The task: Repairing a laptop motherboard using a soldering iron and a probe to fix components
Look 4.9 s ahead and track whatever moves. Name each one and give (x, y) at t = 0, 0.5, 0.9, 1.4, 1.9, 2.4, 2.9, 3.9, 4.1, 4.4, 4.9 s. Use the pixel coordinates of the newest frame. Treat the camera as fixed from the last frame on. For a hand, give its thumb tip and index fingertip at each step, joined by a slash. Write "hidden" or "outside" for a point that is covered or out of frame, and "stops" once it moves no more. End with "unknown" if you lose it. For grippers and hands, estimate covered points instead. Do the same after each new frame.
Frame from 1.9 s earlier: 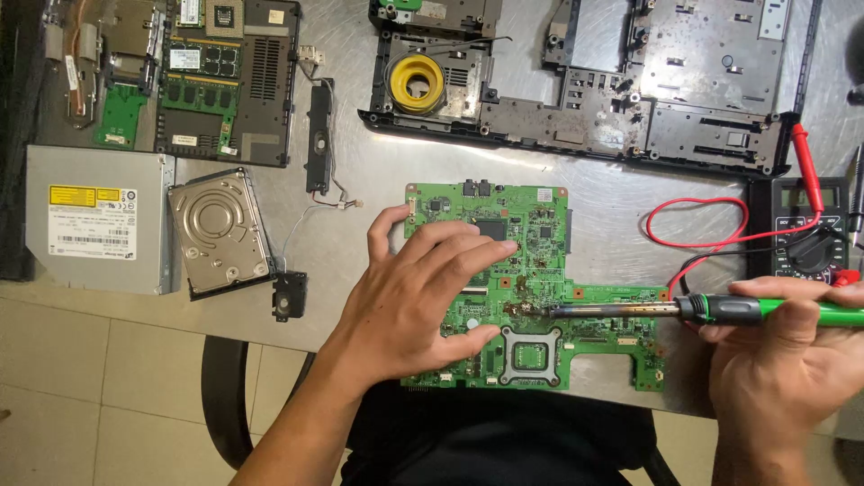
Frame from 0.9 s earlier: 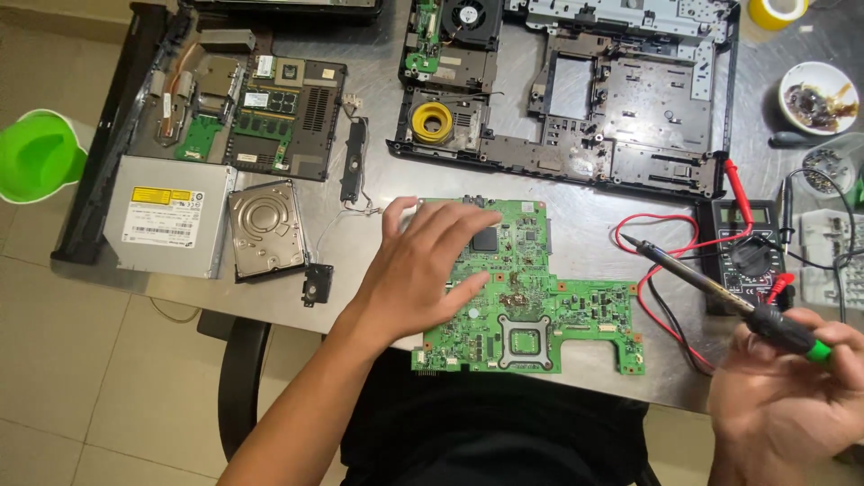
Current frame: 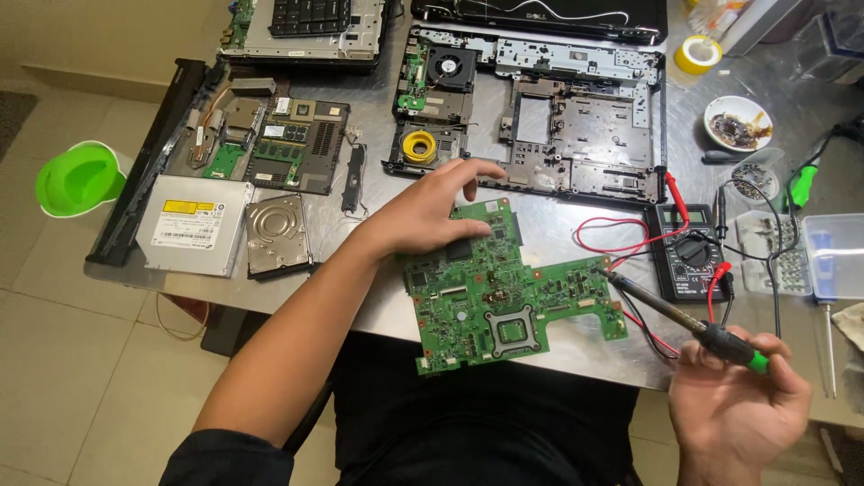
green laptop motherboard: (497, 283) (490, 263) (487, 233) (508, 229) (509, 224) (509, 230) stops
green and black soldering iron: (705, 332) (684, 287) (645, 281) (658, 304) (646, 326) (655, 301) (656, 238) (638, 211) (639, 214) (644, 219) (644, 220)
left hand: (488, 233)/(504, 179) (429, 230)/(417, 188) (432, 239)/(405, 190) (470, 260)/(427, 223) (488, 278)/(448, 236) (473, 266)/(446, 208) (483, 278)/(455, 213) stops
right hand: (776, 364)/(762, 349) (753, 301)/(736, 291) (700, 279)/(699, 275) (711, 328)/(706, 315) (698, 336)/(702, 339) (724, 311)/(711, 313) (725, 203)/(713, 219) (691, 167)/(688, 189) (695, 171)/(693, 194) (696, 177)/(696, 197) (698, 179)/(694, 200)

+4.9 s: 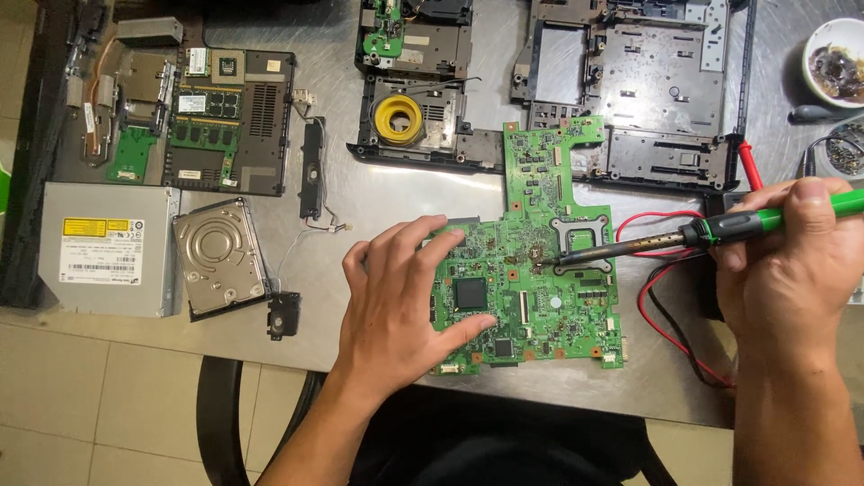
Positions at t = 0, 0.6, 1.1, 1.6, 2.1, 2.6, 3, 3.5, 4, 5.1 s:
green laptop motherboard: (527, 262) (528, 263) (528, 262) (528, 261) (527, 260) (527, 262) (531, 266) (544, 277) (552, 282) (552, 286)
green and black soldering iron: (711, 229) (712, 229) (718, 247) (713, 251) (712, 254) (727, 319) (699, 347) (701, 360) (692, 364) (745, 342)
left hand: (491, 321)/(457, 238) (492, 321)/(458, 238) (492, 321)/(458, 238) (492, 319)/(459, 235) (492, 321)/(458, 235) (492, 323)/(459, 238) (480, 312)/(458, 241) (484, 334)/(464, 256) (482, 336)/(463, 264) (476, 325)/(459, 260)
right hand: (809, 180)/(793, 207) (805, 181)/(797, 205) (822, 204)/(803, 228) (818, 215)/(800, 234) (818, 219)/(794, 243) (863, 355)/(814, 345) (809, 395)/(787, 377) (796, 412)/(785, 399) (779, 421)/(770, 407) (842, 392)/(801, 374)

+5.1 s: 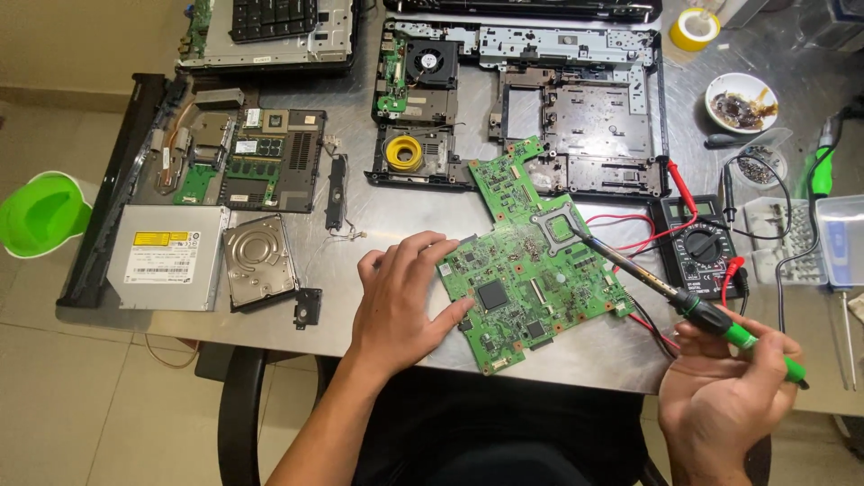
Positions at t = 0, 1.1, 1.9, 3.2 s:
green laptop motherboard: (528, 262) (528, 269) (535, 271) (513, 289)
green and black soldering iron: (691, 306) (666, 290) (682, 286) (625, 191)
left hand: (470, 301)/(454, 245) (508, 204)/(497, 187) (497, 241)/(467, 202) (451, 278)/(445, 265)
right hand: (769, 334)/(738, 327) (742, 336)/(716, 323) (750, 330)/(729, 321) (701, 218)/(679, 214)

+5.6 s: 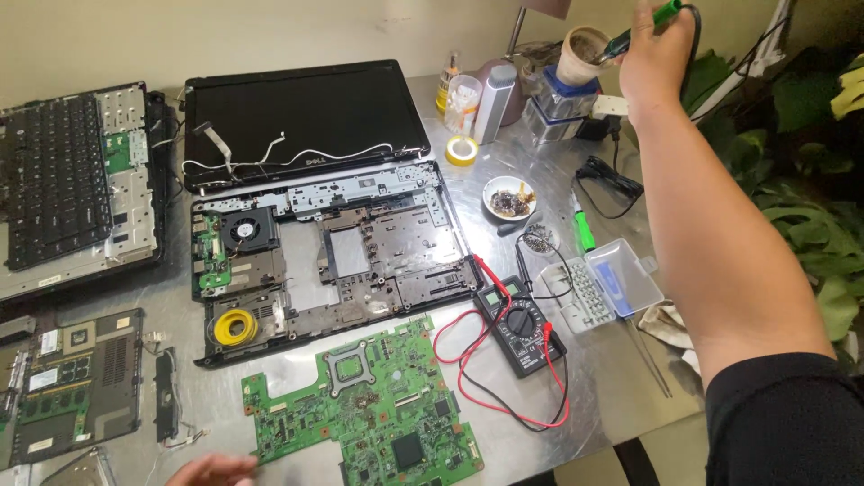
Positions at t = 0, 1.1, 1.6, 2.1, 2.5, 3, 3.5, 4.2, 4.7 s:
green-handled metal-tipped probe tool: (583, 227) (583, 227) (583, 227) (583, 227) (583, 227) hidden hidden (418, 441) (402, 452)
left hand: (209, 458)/(247, 455) (314, 467)/(296, 440) (309, 464)/(286, 436) (339, 471)/(308, 428) (340, 469)/(313, 423) (338, 468)/(307, 424) (334, 471)/(294, 423) (378, 475)/(376, 358) (378, 472)/(374, 352)
right hand: (645, 2)/(647, 16) (371, 346)/(357, 324) (341, 444)/(313, 415) (549, 280)/(547, 260) (593, 240)/(593, 230) (576, 225)/(585, 219) (553, 344)/(543, 323) (425, 446)/(407, 430) (410, 460)/(389, 438)

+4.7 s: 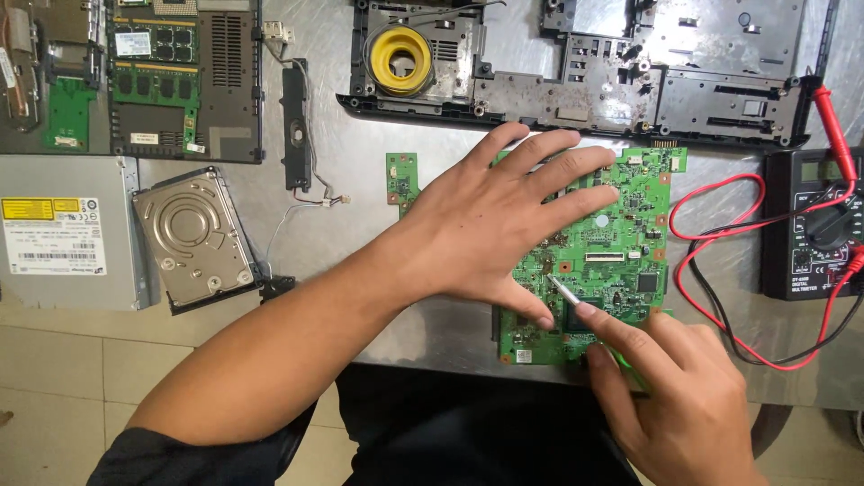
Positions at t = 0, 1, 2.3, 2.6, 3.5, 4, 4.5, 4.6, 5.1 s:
right hand: (601, 344)/(585, 310) (596, 333)/(579, 306) (589, 330)/(573, 303) (589, 332)/(573, 306) (589, 333)/(574, 307) (590, 340)/(575, 312) (594, 338)/(576, 309) stops

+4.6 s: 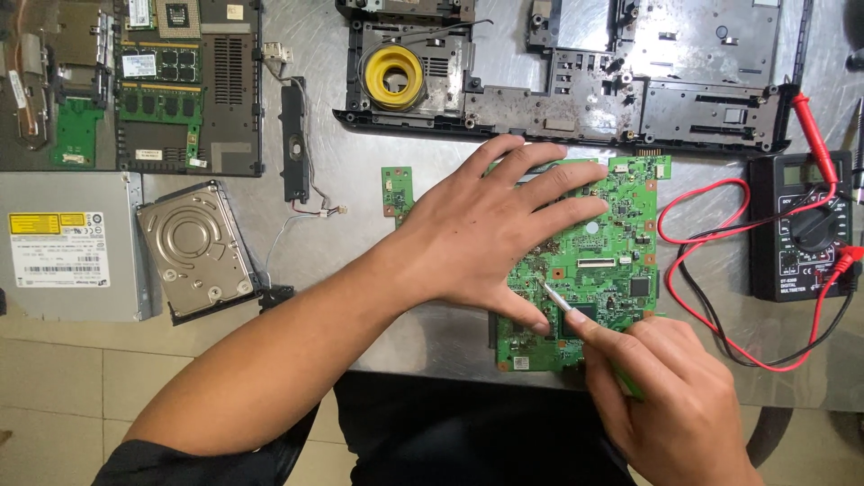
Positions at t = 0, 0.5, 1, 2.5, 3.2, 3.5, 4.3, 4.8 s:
green-handled metal-tipped probe tool: (593, 335) (596, 339) (599, 335) (603, 333) (601, 330) (607, 337) stops

